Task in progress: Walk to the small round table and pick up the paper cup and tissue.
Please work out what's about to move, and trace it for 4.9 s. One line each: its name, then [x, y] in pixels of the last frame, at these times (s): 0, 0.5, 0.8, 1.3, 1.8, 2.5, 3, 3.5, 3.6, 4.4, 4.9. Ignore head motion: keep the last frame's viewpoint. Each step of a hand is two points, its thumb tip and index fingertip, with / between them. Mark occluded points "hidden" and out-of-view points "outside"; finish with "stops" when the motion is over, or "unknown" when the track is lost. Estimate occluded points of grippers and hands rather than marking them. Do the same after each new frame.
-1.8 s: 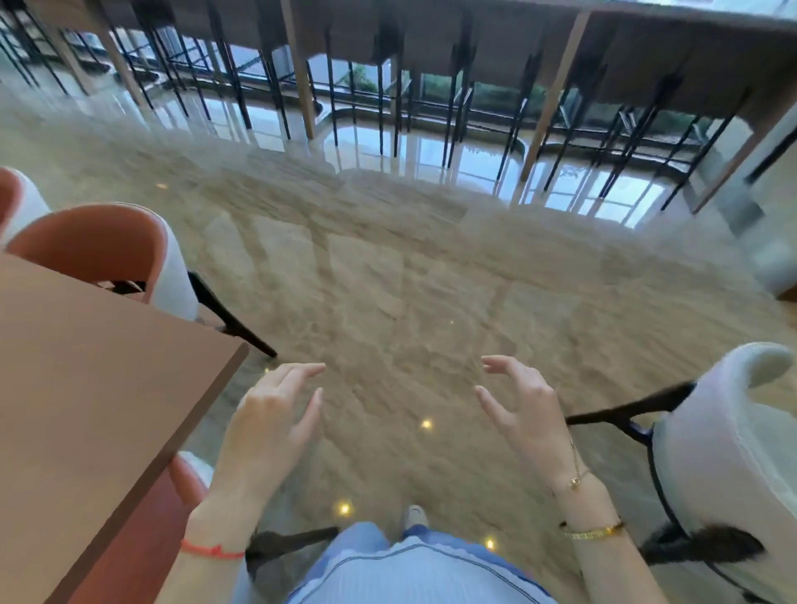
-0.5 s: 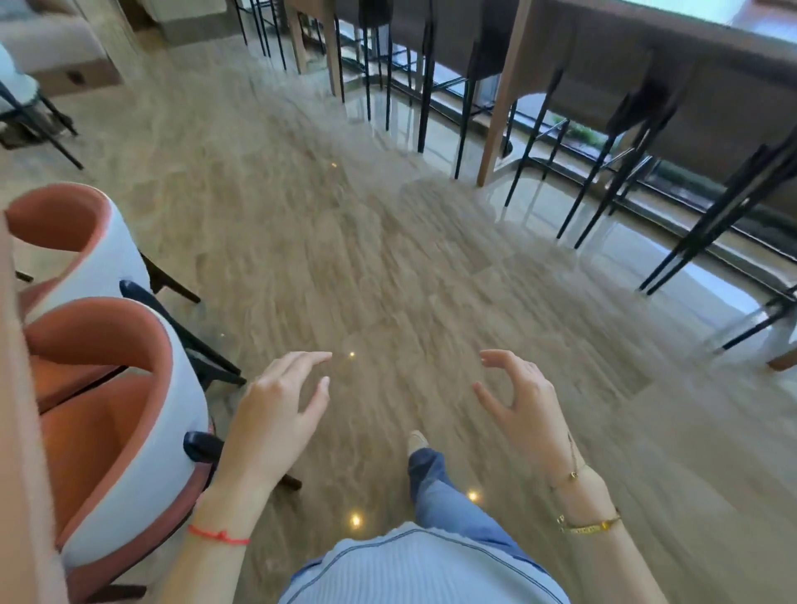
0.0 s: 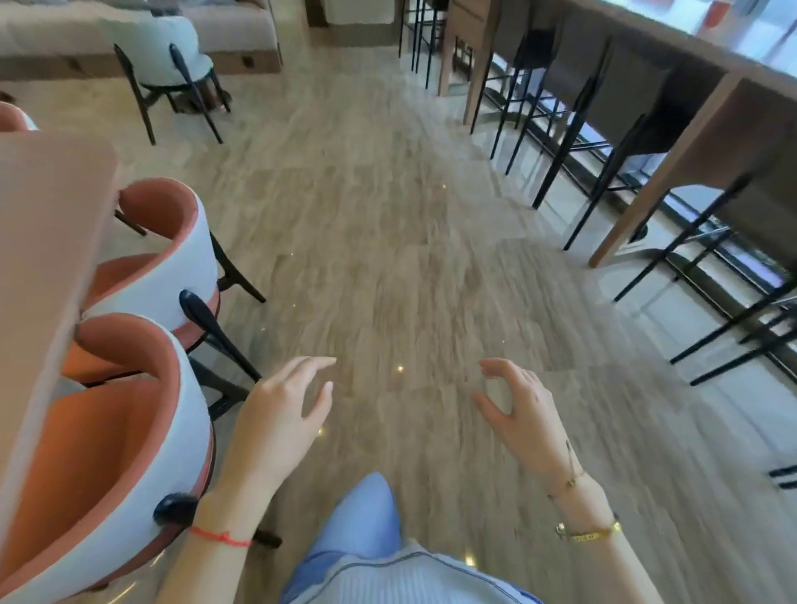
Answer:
left hand: [328, 388]/[336, 368] [305, 212]/[306, 202] [290, 151]/[292, 142] [273, 79]/[272, 73] [243, 49]/[240, 46] [181, 1]/outside outside outside outside outside outside
right hand: [475, 396]/[481, 369] [404, 209]/[407, 196] [383, 156]/[385, 145] [341, 84]/[342, 78] [295, 52]/[295, 49] [232, 9]/[231, 5] outside outside outside outside outside

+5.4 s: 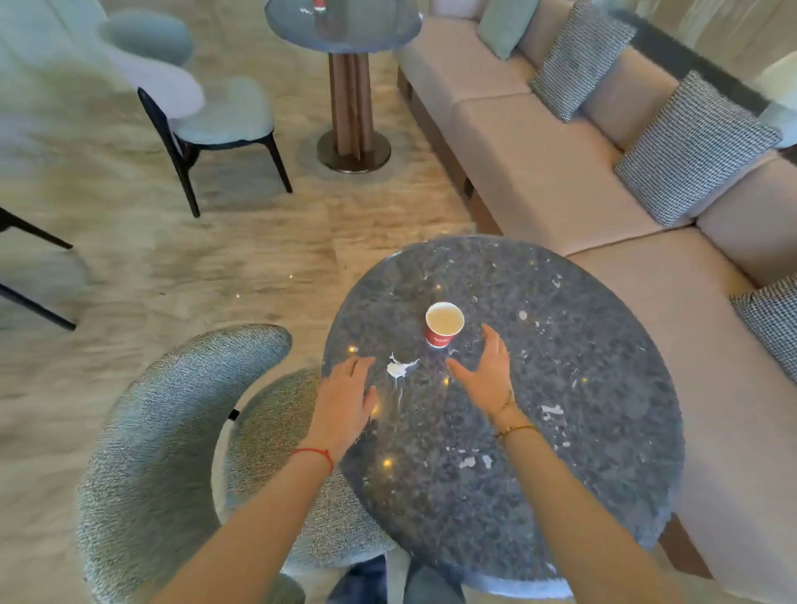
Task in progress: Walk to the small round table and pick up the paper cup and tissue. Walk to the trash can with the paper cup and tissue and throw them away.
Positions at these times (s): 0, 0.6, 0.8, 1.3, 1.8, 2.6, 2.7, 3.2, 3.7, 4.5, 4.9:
red paper cup: [443, 324] [441, 324] [441, 325] [455, 338] [390, 423] outside outside hidden hidden hidden hidden
crumpled white tissue: [400, 367] [403, 366] [403, 369] [391, 397] [277, 566] hidden hidden hidden hidden hidden hidden
left hand: [373, 384]/[370, 356] [400, 369]/[399, 349] [399, 369]/[399, 357] [392, 396]/[391, 392] [285, 575]/[287, 560] unknown
right hand: [445, 359]/[483, 327] [430, 336]/[445, 309] [432, 337]/[445, 310] [447, 355]/[460, 319] [384, 467]/[389, 403] outside outside unknown

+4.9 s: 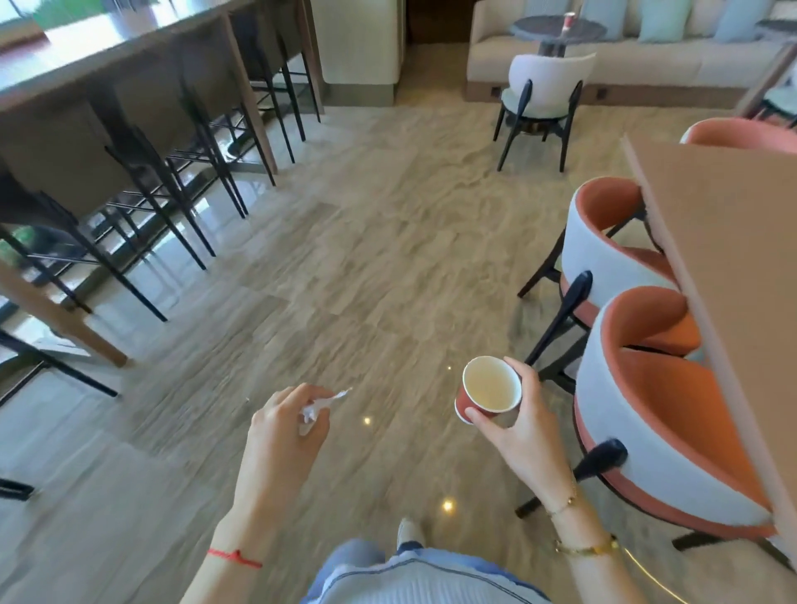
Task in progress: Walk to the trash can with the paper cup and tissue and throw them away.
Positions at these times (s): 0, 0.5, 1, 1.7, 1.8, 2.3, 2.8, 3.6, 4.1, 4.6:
red paper cup: [489, 389] [480, 297] [513, 237] [566, 165] [569, 165] [610, 138] [652, 140] [756, 143] outside outside
crumpled white tissue: [315, 408] [357, 228] [420, 125] [507, 63] [513, 63] [560, 34] [619, 31] [743, 28] outside outside
left hand: [324, 416]/[333, 401] [363, 238]/[369, 224] [422, 132]/[429, 124] [506, 70]/[513, 62] [513, 69]/[520, 62] [561, 38]/[567, 33] [620, 34]/[626, 30] [743, 32]/[750, 28] outside outside
right hand: [466, 413]/[501, 361] [453, 242]/[478, 214] [486, 149]/[510, 134] [555, 74]/[576, 65] [559, 74]/[579, 65] [599, 49]/[620, 43] [650, 48]/[670, 43] [766, 46]/[790, 42] outside outside

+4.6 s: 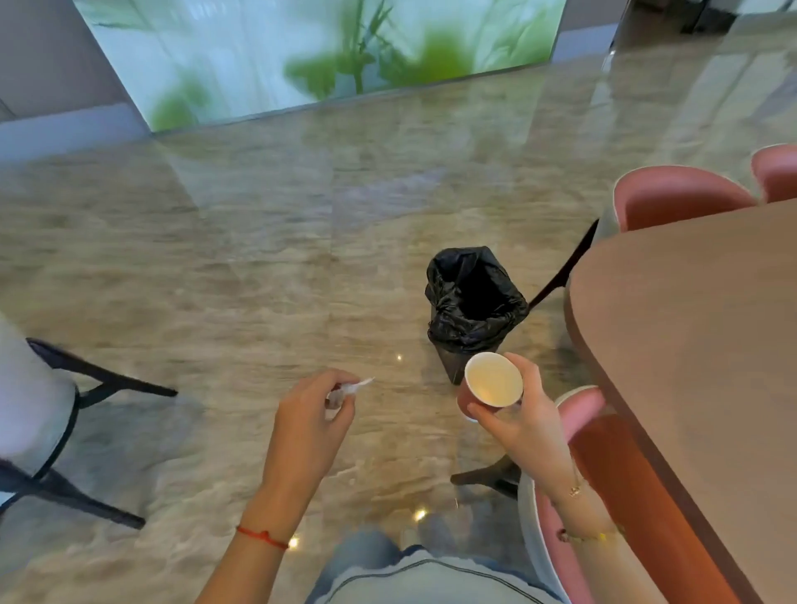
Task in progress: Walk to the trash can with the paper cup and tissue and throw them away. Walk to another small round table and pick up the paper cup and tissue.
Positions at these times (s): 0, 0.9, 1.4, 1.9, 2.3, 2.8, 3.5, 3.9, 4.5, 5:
red paper cup: [491, 384] [515, 301] [491, 323] [473, 326] [473, 326] [473, 326] hidden hidden hidden hidden
crumpled white tissue: [342, 392] [466, 195] [480, 221] hidden hidden hidden hidden hidden hidden hidden
left hand: [351, 400]/[361, 386] [465, 196]/[471, 195] [476, 226]/[483, 220] [471, 181]/[474, 180] [443, 153]/[446, 150] [415, 99]/[420, 95] [480, 77]/[484, 74] [552, 58]/[557, 55] [658, 42]/[664, 40] [734, 43]/[740, 41]
right hand: [469, 410]/[502, 359] [494, 218]/[522, 210] [497, 244]/[522, 243] [525, 206]/[535, 202] [517, 182]/[528, 177] [470, 132]/[483, 128] [523, 105]/[534, 105] [596, 73]/[607, 72] [697, 61]/[709, 61] [771, 67]/[782, 68]

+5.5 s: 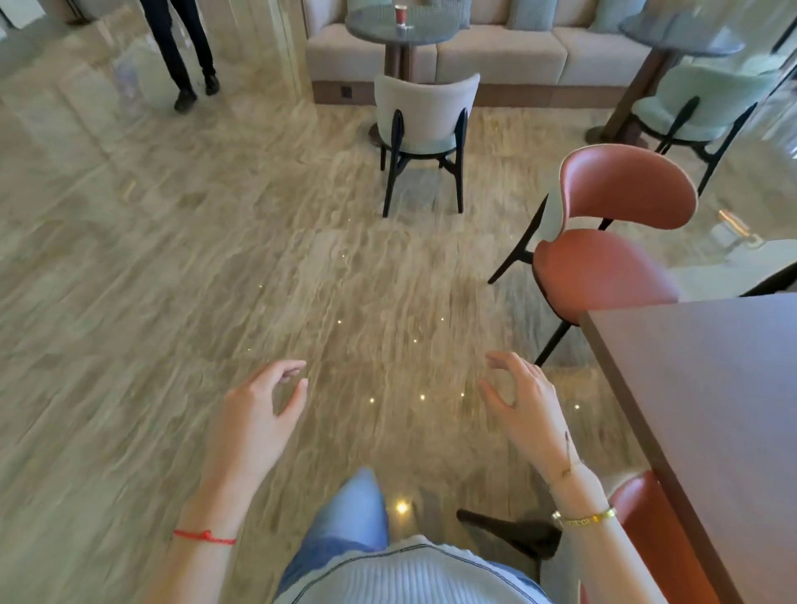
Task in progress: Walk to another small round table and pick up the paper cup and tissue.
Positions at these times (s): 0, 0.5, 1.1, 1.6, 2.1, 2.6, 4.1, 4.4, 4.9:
left hand: [303, 387]/[304, 371] [348, 179]/[349, 170] [398, 84]/[398, 81] [436, 36]/[438, 31] [471, 8]/[473, 6] [493, 3]/[494, 1] outside [413, 8]/[406, 8] [409, 18]/[402, 21]
right hand: [482, 382]/[487, 358] [455, 196]/[461, 186] [469, 109]/[475, 103] [495, 50]/[501, 47] [518, 29]/[523, 26] [540, 12]/[542, 10] outside outside [405, 5]/[395, 2]

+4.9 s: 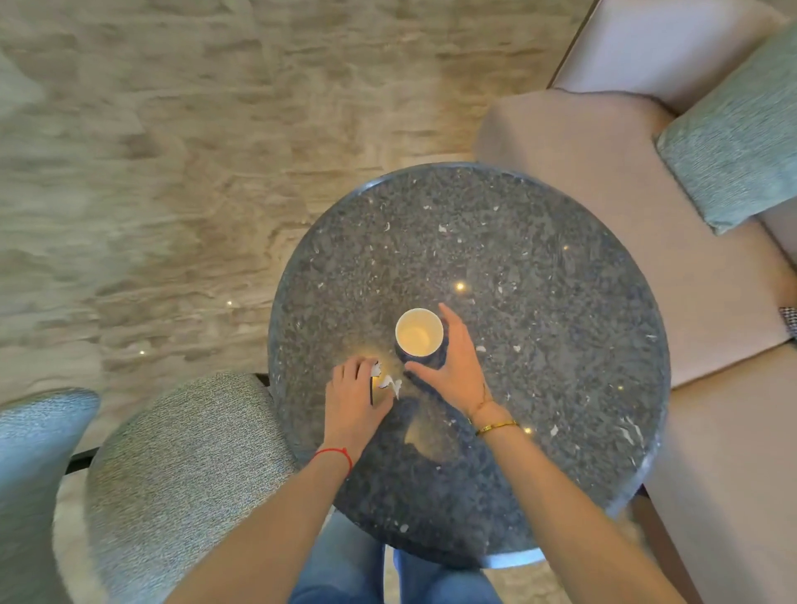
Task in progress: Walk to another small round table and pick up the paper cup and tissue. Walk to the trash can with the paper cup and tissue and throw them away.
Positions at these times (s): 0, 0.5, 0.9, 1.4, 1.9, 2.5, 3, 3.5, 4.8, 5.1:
red paper cup: [418, 334] [421, 336] [433, 337] [462, 359] [482, 413] [456, 565] outside outside outside outside
small crumpled white tissue: [386, 380] [387, 378] [381, 373] [354, 377] [320, 448] outside outside outside hidden hidden
left hand: [393, 390]/[376, 367] [392, 381]/[388, 369] [373, 381]/[386, 375] [353, 385]/[364, 381] [329, 469]/[342, 464] outside outside outside unknown
right hand: [403, 363]/[440, 308] [401, 353]/[425, 312] [413, 356]/[440, 319] [439, 388]/[478, 341] [462, 467]/[505, 409] outside/[472, 595] outside outside outside unknown

